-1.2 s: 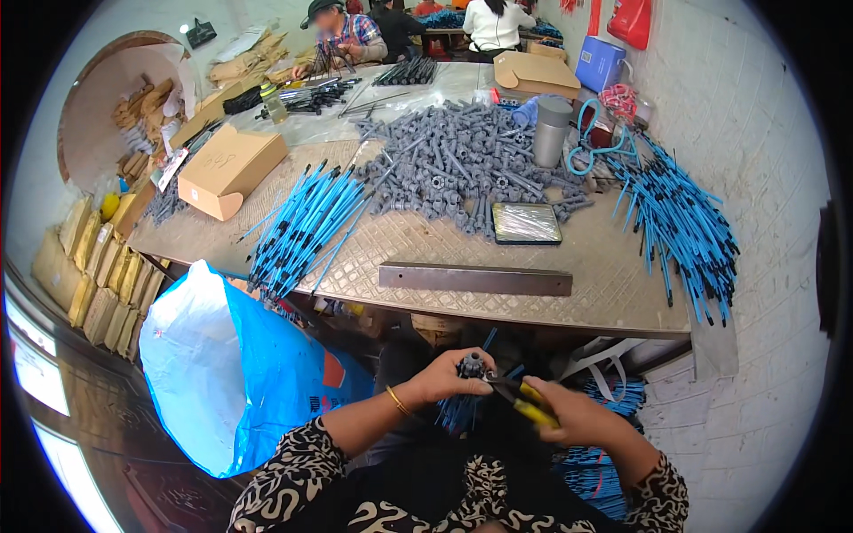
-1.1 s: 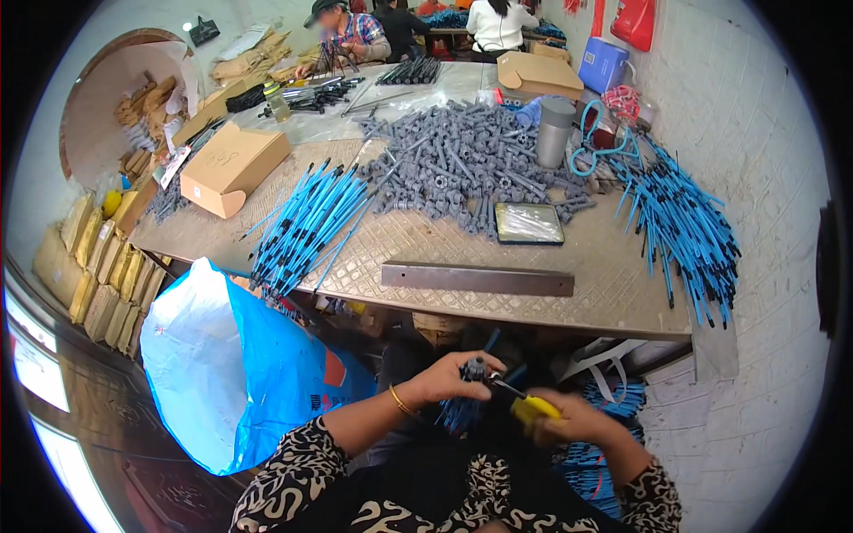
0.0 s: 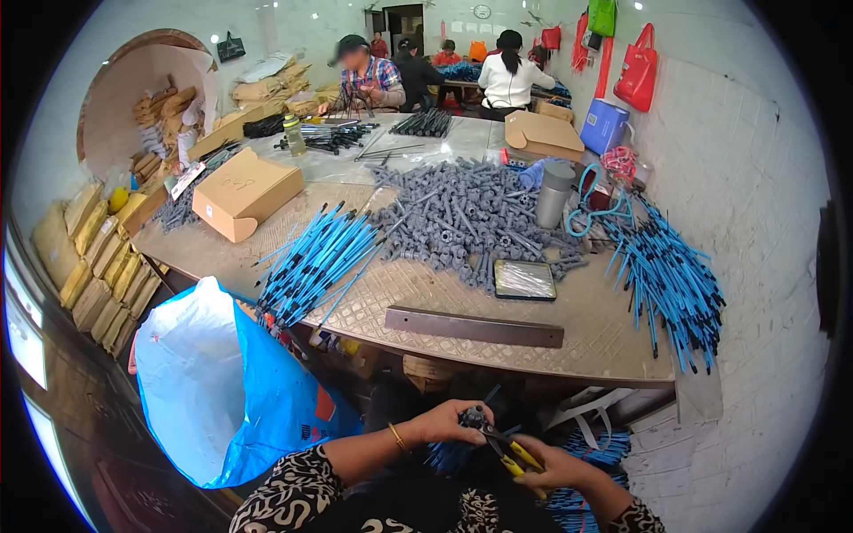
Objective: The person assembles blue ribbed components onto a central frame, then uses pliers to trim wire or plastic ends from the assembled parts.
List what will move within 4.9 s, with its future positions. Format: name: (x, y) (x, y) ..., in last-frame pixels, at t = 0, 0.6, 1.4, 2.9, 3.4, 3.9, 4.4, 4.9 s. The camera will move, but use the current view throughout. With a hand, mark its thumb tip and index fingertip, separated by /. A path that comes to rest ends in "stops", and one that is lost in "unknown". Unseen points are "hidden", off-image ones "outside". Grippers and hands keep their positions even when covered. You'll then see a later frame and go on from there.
yellow-handled pliers: (510, 456) (512, 437) (498, 455) (513, 434) (600, 370) (612, 352) stops
blue rib assembly with grey hub: (458, 440) (461, 428) (481, 421) (486, 429) (473, 403) (466, 408) (438, 436) (437, 425)
left hand: (480, 446)/(490, 427) (482, 433)/(489, 415) (486, 434)/(496, 418) (509, 425)/(508, 414) (481, 398)/(493, 386) (477, 404)/(488, 379) (449, 421)/(460, 393) (358, 363)/(374, 358)
right hand: (523, 479)/(499, 471) (527, 444)/(523, 411) (524, 434)/(521, 445) (532, 442)/(538, 438) (586, 378)/(594, 364) (495, 412)/(505, 406) (437, 426)/(433, 421) (463, 430)/(471, 392)

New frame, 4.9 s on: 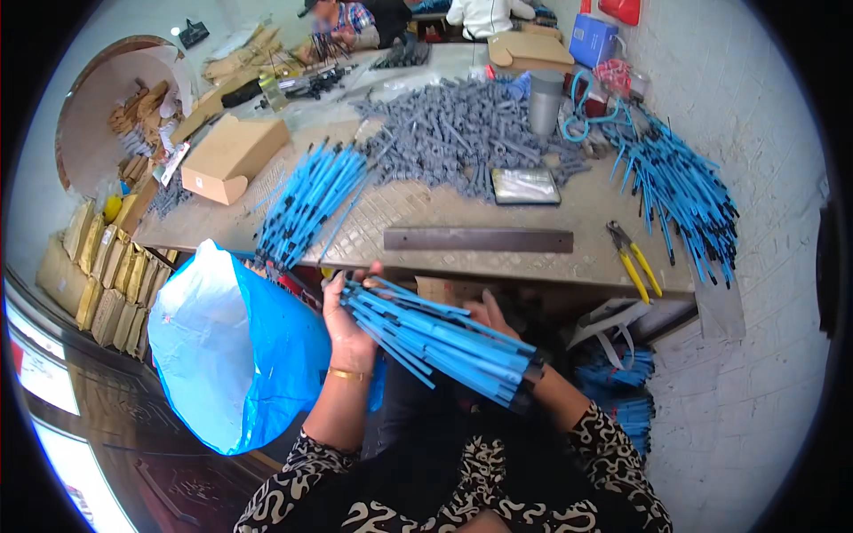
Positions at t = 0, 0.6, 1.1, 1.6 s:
blue rib assembly with grey hub: (437, 336) (440, 359) (431, 344) (449, 317)
left hand: (339, 276)/(357, 268) (404, 332)/(410, 330) (419, 329)/(423, 338) (450, 286)/(450, 299)
right hand: (468, 339)/(473, 295) (446, 368)/(441, 347) (448, 367)/(426, 325) (464, 338)/(450, 309)

